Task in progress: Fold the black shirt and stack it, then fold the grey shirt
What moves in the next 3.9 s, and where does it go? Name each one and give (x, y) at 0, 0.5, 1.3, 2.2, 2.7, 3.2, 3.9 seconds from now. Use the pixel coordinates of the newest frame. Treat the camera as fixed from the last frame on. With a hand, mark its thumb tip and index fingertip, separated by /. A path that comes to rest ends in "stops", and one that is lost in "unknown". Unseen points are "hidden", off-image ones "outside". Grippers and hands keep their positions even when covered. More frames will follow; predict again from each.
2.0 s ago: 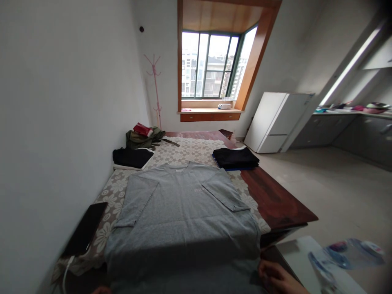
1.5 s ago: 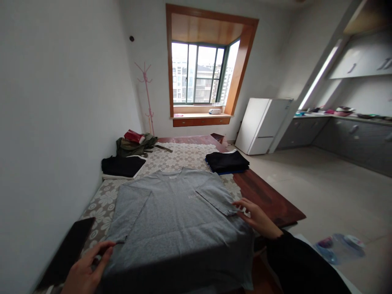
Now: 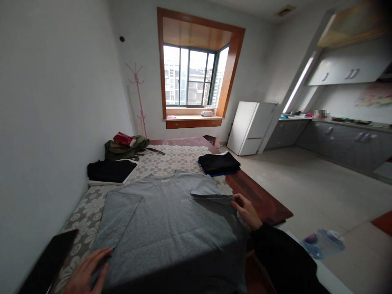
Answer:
grey t-shirt: (168, 230) (164, 230) (163, 216) (156, 213) (156, 210) (160, 206) (168, 211)
left hand: (106, 266)/(110, 253) (221, 217)/(221, 208) (215, 202)/(215, 193) (198, 191)/(197, 188) (193, 193)/(194, 186) (189, 192)/(193, 187) (115, 190)/(113, 191)
right hand: (231, 201)/(232, 202) (226, 207)/(227, 208) (223, 218)/(221, 219) (208, 190)/(204, 185) (199, 192)/(201, 183) (203, 185)/(203, 179) (208, 176)/(208, 175)

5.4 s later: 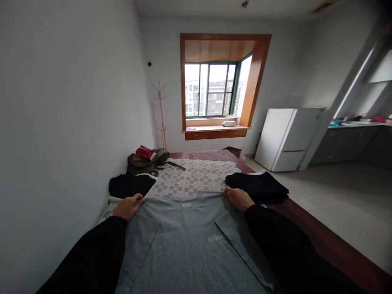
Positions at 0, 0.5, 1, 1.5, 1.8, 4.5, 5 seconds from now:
grey t-shirt: (187, 245) (188, 248) (187, 260) (192, 281) (192, 281) outside outside
left hand: (143, 200)/(142, 202) (145, 198)/(143, 201) (149, 207)/(150, 199) (155, 223)/(153, 208) (168, 249)/(167, 222) unknown
right hand: (226, 194)/(225, 195) (225, 193)/(225, 192) (217, 202)/(214, 194) (217, 216)/(214, 201) (212, 231)/(205, 213) unknown

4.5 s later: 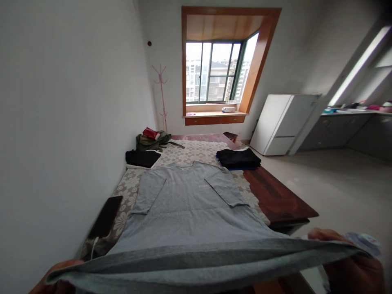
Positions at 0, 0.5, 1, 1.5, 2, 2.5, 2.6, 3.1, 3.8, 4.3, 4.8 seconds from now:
grey t-shirt: (191, 225) (190, 214) (188, 200) (185, 187) (185, 185) (185, 181) (184, 180) (185, 180) (185, 181) (183, 180) (186, 183)

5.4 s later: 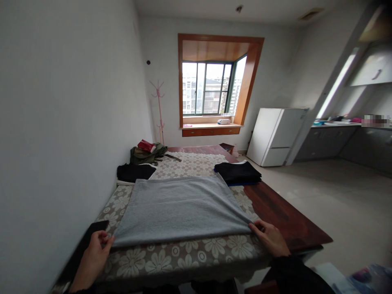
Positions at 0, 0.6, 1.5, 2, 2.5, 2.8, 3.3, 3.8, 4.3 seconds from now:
left hand: (112, 236)/(104, 237) (114, 237)/(108, 237) (124, 231)/(131, 223) (146, 233)/(149, 219) (151, 224)/(153, 213) (180, 198)/(181, 190) (154, 194)/(152, 187) (150, 195)/(148, 188) (150, 196)/(147, 189)
right hand: (249, 225)/(252, 231) (248, 226)/(254, 231) (209, 193)/(208, 186) (203, 191)/(208, 183) (201, 190)/(204, 182) (181, 194)/(179, 186) (208, 187)/(209, 180) unknown

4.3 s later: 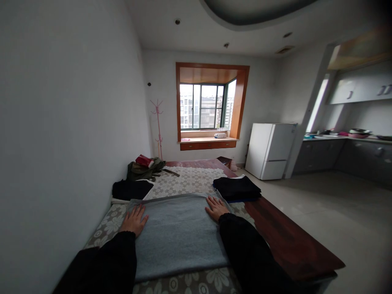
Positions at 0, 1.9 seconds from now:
grey t-shirt: (178, 233) (183, 248)
left hand: (147, 216)/(144, 207) (82, 267)/(88, 267)
right hand: (207, 208)/(207, 199) (280, 249)/(274, 246)

